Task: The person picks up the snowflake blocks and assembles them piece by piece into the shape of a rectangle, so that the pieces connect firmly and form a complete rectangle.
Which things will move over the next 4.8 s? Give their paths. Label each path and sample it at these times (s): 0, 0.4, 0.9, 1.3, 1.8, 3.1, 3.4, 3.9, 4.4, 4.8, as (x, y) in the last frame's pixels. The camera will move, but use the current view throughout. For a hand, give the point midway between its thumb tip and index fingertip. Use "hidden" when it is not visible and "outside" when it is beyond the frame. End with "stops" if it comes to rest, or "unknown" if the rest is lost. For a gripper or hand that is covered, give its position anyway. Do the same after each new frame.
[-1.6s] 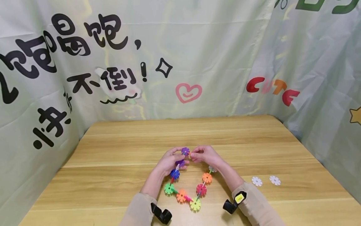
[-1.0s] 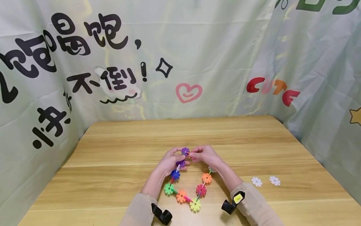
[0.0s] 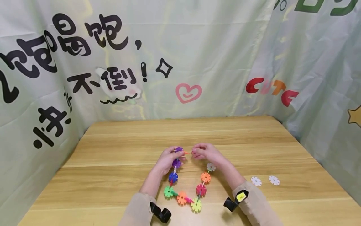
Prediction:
white snowflake block: (256, 181) (256, 181) (256, 181) (256, 181) (255, 181) (231, 156) (219, 153) (199, 153) (192, 154) (190, 154)
right hand: (196, 150) (217, 152) (248, 160) (261, 177) (260, 181) (234, 157) (222, 154) (203, 154) (196, 155) (194, 155)

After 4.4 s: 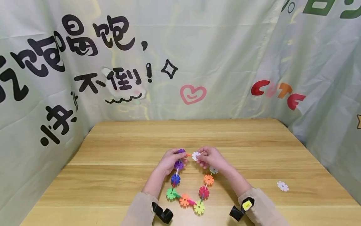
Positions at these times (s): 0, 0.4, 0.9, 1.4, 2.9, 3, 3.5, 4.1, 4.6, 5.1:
white snowflake block: (283, 186) (283, 186) (283, 186) (283, 186) (283, 186) (283, 186) (282, 187) (280, 185) (260, 164) (229, 158)
right hand: (200, 157) (197, 157) (196, 157) (195, 157) (285, 170) (287, 176) (287, 187) (286, 186) (263, 164) (234, 155)

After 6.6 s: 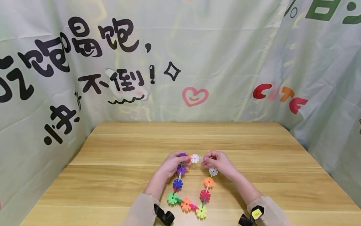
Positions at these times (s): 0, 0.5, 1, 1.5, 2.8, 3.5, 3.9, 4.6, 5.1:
right hand: (206, 161) (204, 161) (204, 160) (205, 157) (203, 157) (215, 156) (216, 167) (213, 160) (211, 157)

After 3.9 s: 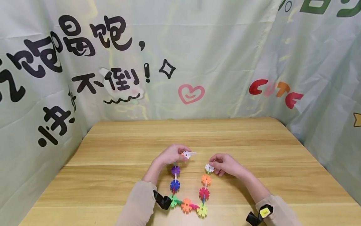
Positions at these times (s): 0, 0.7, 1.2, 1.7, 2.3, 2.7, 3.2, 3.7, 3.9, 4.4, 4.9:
right hand: (213, 164) (210, 157) (208, 154) (206, 155) (205, 156) (205, 156) (206, 157) (207, 156) (205, 155) (212, 158) (216, 171)

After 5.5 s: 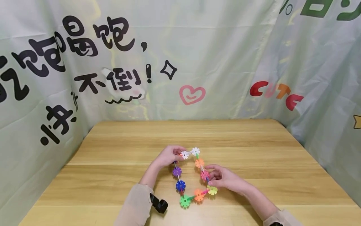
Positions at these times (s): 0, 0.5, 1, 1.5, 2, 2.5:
multicolored snowflake block frame: (192, 177) (193, 170) (194, 162) (197, 157) (195, 155) hidden
white snowflake block: (184, 155) (182, 152) (179, 149) (180, 149) (177, 151) hidden
white snowflake block: (190, 153) (187, 149) (182, 145) (182, 144) (178, 146) hidden
left hand: (188, 156) (185, 153) (182, 150) (182, 149) (179, 152) unknown
right hand: (210, 176) (210, 170) (217, 159) (220, 152) (216, 146) unknown

